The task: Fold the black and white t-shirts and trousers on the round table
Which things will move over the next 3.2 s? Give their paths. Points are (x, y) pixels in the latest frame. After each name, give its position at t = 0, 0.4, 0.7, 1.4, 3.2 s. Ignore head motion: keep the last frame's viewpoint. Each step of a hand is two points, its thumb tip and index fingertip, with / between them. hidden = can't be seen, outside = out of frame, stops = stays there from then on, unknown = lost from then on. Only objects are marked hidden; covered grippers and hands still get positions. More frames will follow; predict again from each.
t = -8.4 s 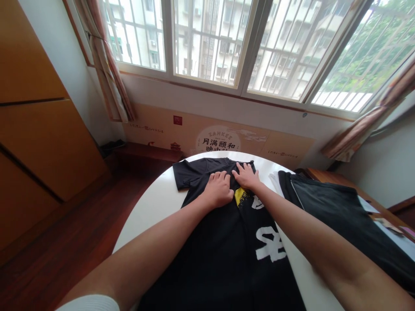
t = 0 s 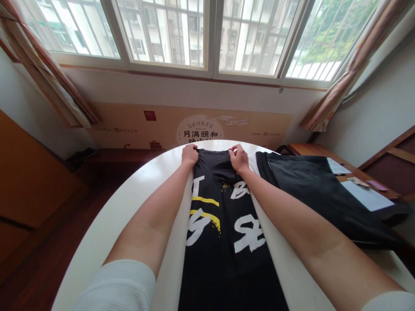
black t-shirt with white and yellow print: (225, 232) (225, 234) (226, 237) (225, 240) (227, 266)
left hand: (194, 151)/(198, 147) (206, 163)/(209, 163) (206, 179)/(202, 166) (200, 176)/(195, 165) (232, 248)/(236, 243)
right hand: (230, 151)/(230, 151) (230, 154)/(231, 153) (232, 157)/(231, 153) (234, 198)/(234, 190) outside

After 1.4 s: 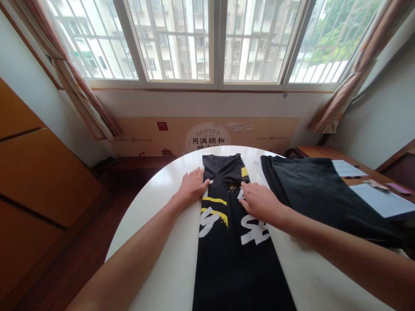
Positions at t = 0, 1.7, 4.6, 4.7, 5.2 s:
black t-shirt with white and yellow print: (233, 235) (234, 249) (252, 253) (249, 237) (240, 230)
left hand: (210, 178)/(205, 168) (237, 232)/(241, 232) unknown
right hand: (240, 197)/(240, 190) outside/(248, 308) (279, 192)/(275, 189) (272, 176)/(270, 173) (243, 209)/(242, 189)

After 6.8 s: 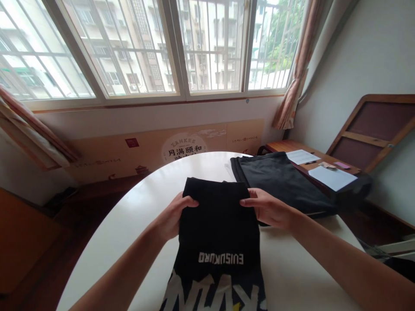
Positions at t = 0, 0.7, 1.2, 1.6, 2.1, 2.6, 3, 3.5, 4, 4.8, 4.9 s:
black t-shirt with white and yellow print: (218, 246) (270, 231) (286, 175) (279, 178) (287, 184) (283, 185) stops
left hand: (200, 204)/(205, 195) (259, 184)/(259, 176) (258, 157)/(253, 154) (282, 215)/(277, 207) (270, 229)/(269, 222) (210, 227)/(214, 214) (211, 237)/(209, 244) (211, 239)/(206, 244) (211, 242)/(208, 245) (213, 256)/(210, 214) (213, 258)/(210, 214)
right hand: (241, 203)/(231, 197) (308, 190)/(303, 160) unknown

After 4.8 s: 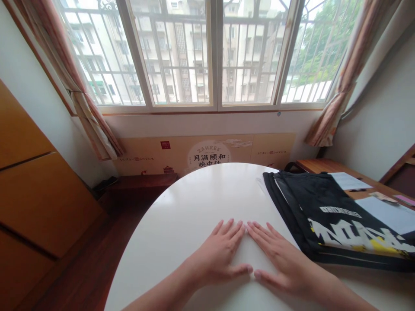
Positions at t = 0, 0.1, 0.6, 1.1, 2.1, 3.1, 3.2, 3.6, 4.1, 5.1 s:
black t-shirt with white and yellow print: (335, 213) (335, 213) (335, 213) (335, 213) (335, 213) (335, 213) (335, 213) (329, 209) (268, 246) (223, 227)
left hand: (255, 275)/(247, 227) (254, 278)/(247, 227) (257, 282)/(250, 227) (258, 280)/(250, 227) (257, 276)/(252, 228) (252, 266)/(243, 271) (252, 264)/(243, 270) (253, 263)/(242, 269) (245, 224)/(238, 224) (231, 170)/(221, 178)
right hand: (255, 273)/(245, 230) (255, 275)/(245, 230) (254, 276)/(245, 229) (254, 277)/(245, 229) (255, 273)/(245, 229) (308, 200)/(317, 210) (323, 197)/(335, 204) (320, 185)/(321, 194) (270, 163)/(267, 157) (244, 197)/(243, 198)

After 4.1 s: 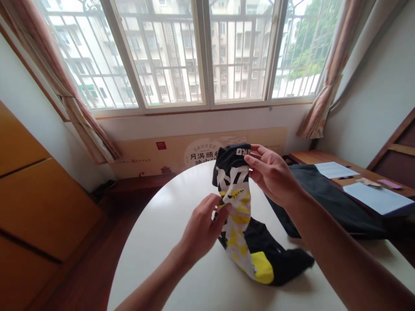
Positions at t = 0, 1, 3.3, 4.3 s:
black t-shirt with white and yellow print: (243, 220) (210, 212) (189, 178) (189, 178)
black trousers: (331, 203) (331, 203) (254, 199) (240, 194)
left hand: (228, 207)/(224, 209) (216, 162)/(209, 171) (240, 173)/(236, 177) (214, 167)/(203, 149)
right hand: (245, 153)/(245, 149) (230, 187)/(230, 187) (279, 137)/(275, 148) (252, 161)/(273, 172)

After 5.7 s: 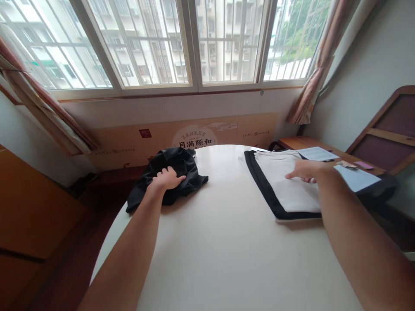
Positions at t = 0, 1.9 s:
black trousers: (170, 177) (179, 191)

